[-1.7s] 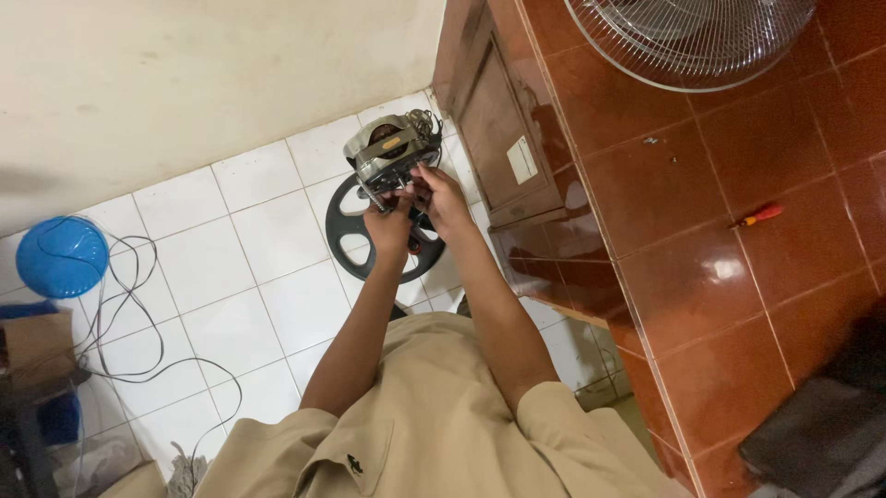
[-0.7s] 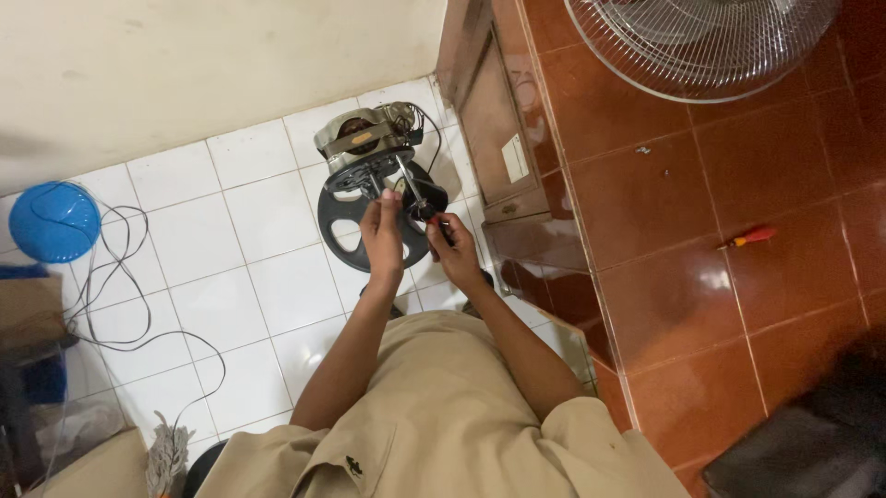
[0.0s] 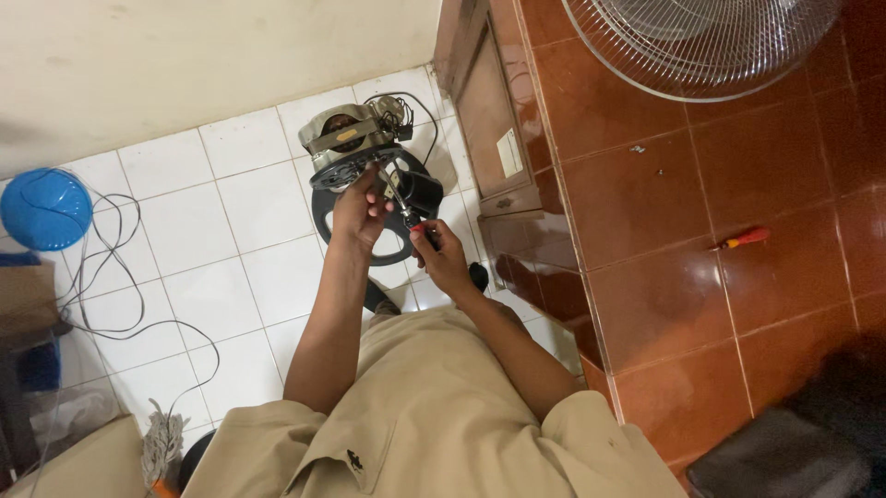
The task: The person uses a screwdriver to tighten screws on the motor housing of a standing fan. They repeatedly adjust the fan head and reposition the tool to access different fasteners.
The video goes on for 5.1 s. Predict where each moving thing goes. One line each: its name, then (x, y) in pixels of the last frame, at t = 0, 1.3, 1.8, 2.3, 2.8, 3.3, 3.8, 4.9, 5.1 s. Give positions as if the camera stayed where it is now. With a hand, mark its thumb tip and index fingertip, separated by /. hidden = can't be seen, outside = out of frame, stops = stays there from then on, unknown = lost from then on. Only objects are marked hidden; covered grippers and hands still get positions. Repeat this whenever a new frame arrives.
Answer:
standing fan with exposed motor head: (349, 145) (359, 151) (360, 153) (358, 149) (355, 145) (355, 141) (360, 136) (382, 139) (388, 144)
left hand: (371, 164)/(382, 167) (383, 166)/(386, 171) (386, 166)/(386, 177) (384, 167)/(384, 179) (382, 177)/(388, 183) (381, 173)/(391, 185) (382, 173)/(391, 180) (401, 179)/(406, 186) (406, 183)/(410, 189)
right hand: (413, 234)/(415, 232) (417, 237)/(434, 226) (419, 237)/(437, 226) (415, 229)/(435, 222) (415, 222)/(431, 216) (412, 218)/(421, 225) (419, 208)/(409, 226) (420, 220)/(428, 228) (432, 217)/(424, 234)

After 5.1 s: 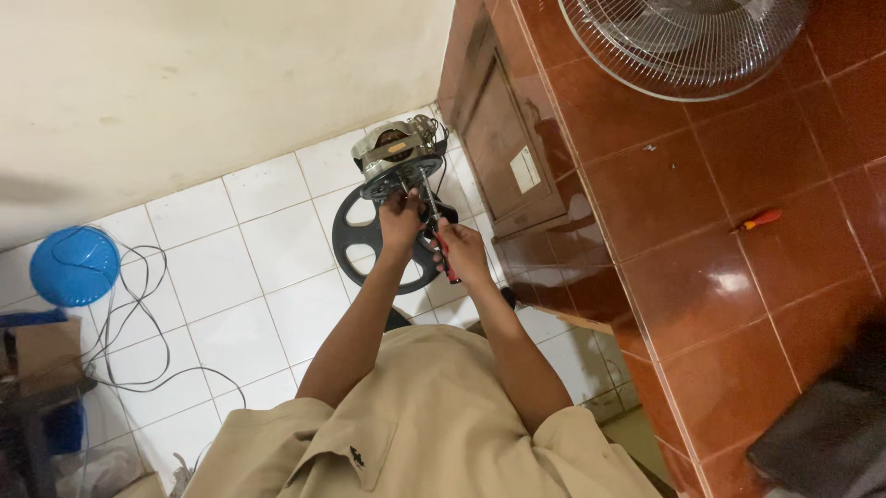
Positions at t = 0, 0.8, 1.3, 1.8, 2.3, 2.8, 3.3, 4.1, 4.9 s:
red and black screwdriver: (438, 228) (432, 218) (430, 219) (430, 219) (432, 215) (431, 211) (430, 215) (421, 215) (418, 212)
standing fan with exposed motor head: (397, 155) (381, 156) (379, 149) (381, 148) (382, 146) (380, 149) (379, 149) (367, 153) (360, 158)
left hand: (415, 191)/(419, 197) (402, 188)/(406, 196) (399, 183)/(405, 191) (400, 183)/(406, 192) (402, 181)/(406, 192) (403, 183)/(407, 194) (401, 183)/(404, 193) (391, 182)/(396, 178) (382, 174)/(391, 178)
right hand: (441, 219)/(434, 237) (423, 225)/(434, 225) (433, 210)/(424, 224) (427, 207)/(422, 222) (439, 199)/(424, 214) (423, 216)/(435, 213) (434, 205)/(423, 219) (412, 218)/(422, 213) (412, 217)/(412, 216)

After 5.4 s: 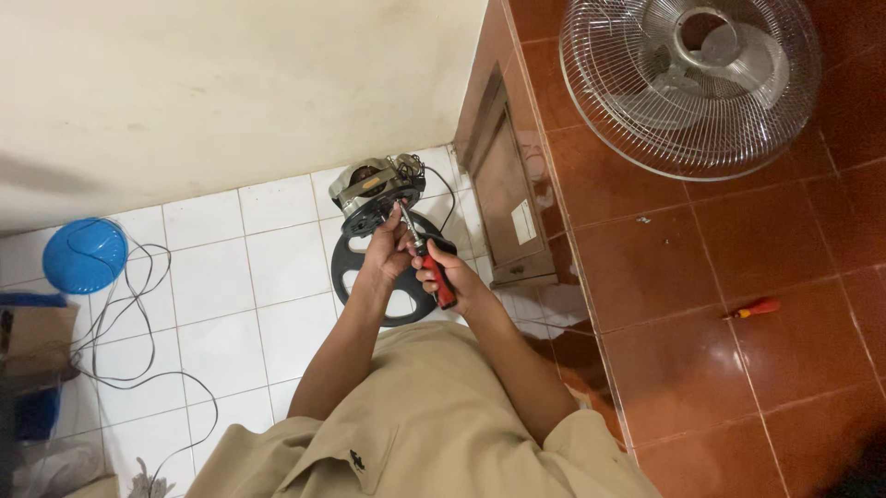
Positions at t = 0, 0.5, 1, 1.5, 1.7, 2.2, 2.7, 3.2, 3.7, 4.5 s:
red and black screwdriver: (425, 257) (426, 256) (423, 246) (424, 247) (422, 247) (422, 248) (423, 241) (423, 245) (421, 246) (446, 257)
standing fan with exposed motor head: (374, 190) (375, 190) (367, 183) (368, 185) (368, 183) (369, 183) (370, 182) (372, 182) (373, 181) (398, 189)
left hand: (394, 205)/(405, 206) (397, 203)/(405, 204) (389, 198)/(397, 199) (390, 197)/(400, 198) (389, 196)/(400, 198) (394, 201)/(401, 202) (395, 201)/(403, 202) (395, 200)/(398, 206) (395, 200)/(401, 207) (423, 207)/(430, 212)
right hand: (432, 240)/(417, 250) (430, 239)/(416, 244) (419, 261)/(437, 247) (437, 247)/(426, 254) (438, 244)/(425, 254) (430, 246)/(431, 255) (421, 255)/(431, 243) (439, 242)/(420, 251) (413, 265)/(431, 254) (460, 260)/(448, 263)

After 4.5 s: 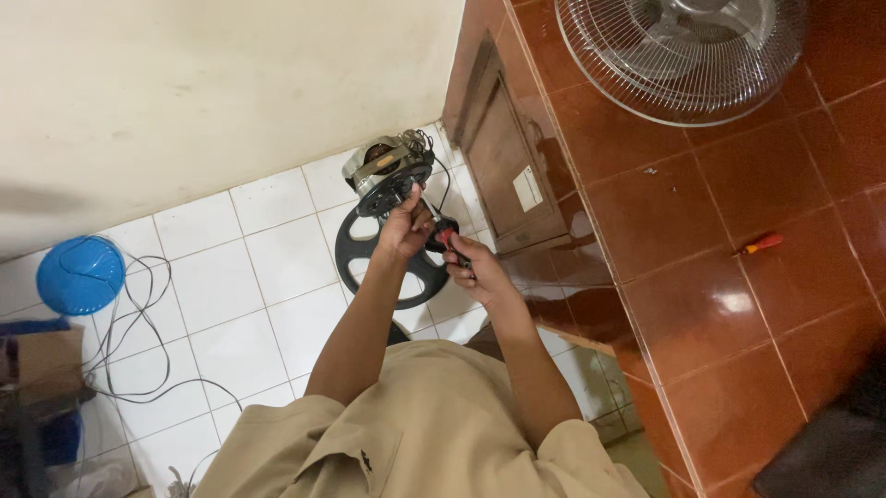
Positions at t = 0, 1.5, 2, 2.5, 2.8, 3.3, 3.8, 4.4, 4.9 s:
red and black screwdriver: (443, 234) (425, 223) stops
standing fan with exposed motor head: (386, 169) (367, 168) stops
left hand: (414, 185)/(422, 189) (391, 182)/(396, 189) (391, 179)/(398, 185) (392, 179)/(402, 183) (391, 179)/(394, 192) (392, 180)/(401, 183) stops
right hand: (457, 236)/(445, 239) (440, 216)/(421, 231) (424, 232)/(428, 230) (421, 238)/(426, 231) (436, 225)/(422, 232) (442, 222)/(427, 227) (428, 238)/(438, 223) (444, 217)/(423, 228) (427, 231)/(422, 227)

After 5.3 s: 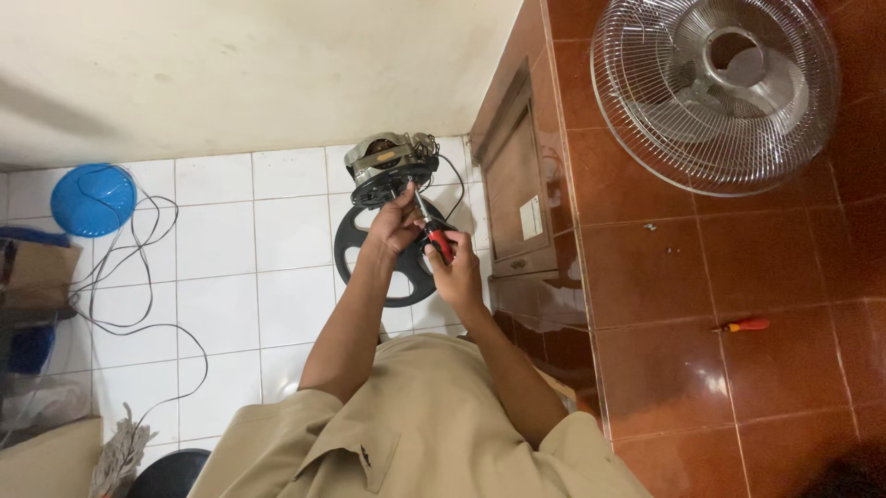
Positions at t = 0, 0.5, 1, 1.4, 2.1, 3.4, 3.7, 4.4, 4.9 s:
right hand: (426, 247)/(442, 233) (453, 232)/(438, 236) (429, 243)/(447, 237) (445, 235)/(432, 239) (430, 242)/(433, 241) (440, 230)/(430, 235) (425, 240)/(434, 237) stops

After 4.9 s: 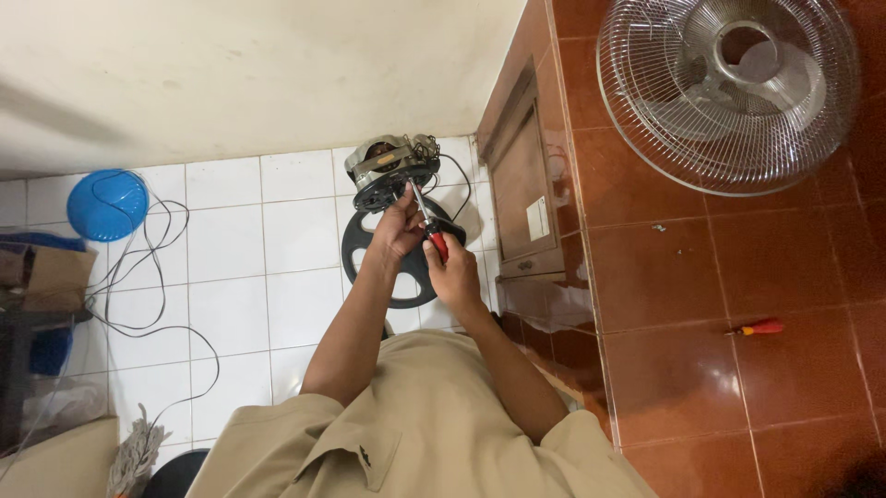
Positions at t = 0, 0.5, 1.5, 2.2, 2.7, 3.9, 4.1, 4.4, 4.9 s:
red and black screwdriver: (432, 232) (436, 234) (433, 240) (432, 239) (430, 242) (445, 299) (454, 303) (492, 314) (632, 337)
standing fan with exposed motor head: (392, 169) (392, 169) (388, 170) (390, 169) (391, 172) (414, 209) stops
left hand: (407, 183)/(418, 191) (409, 185)/(418, 193) (408, 186)/(417, 192) (409, 186)/(415, 195) (409, 187)/(413, 198) (431, 264)/(446, 259) (456, 274)/(466, 270) (505, 288)/(513, 285) (617, 307)/(618, 301)
right hand: (426, 243)/(433, 232) (429, 240)/(431, 246) (435, 237)/(426, 244) (437, 235)/(426, 243) (438, 235)/(422, 242) (453, 300)/(443, 298) (460, 304)/(453, 298) (497, 311)/(494, 302) (624, 333)/(633, 319)

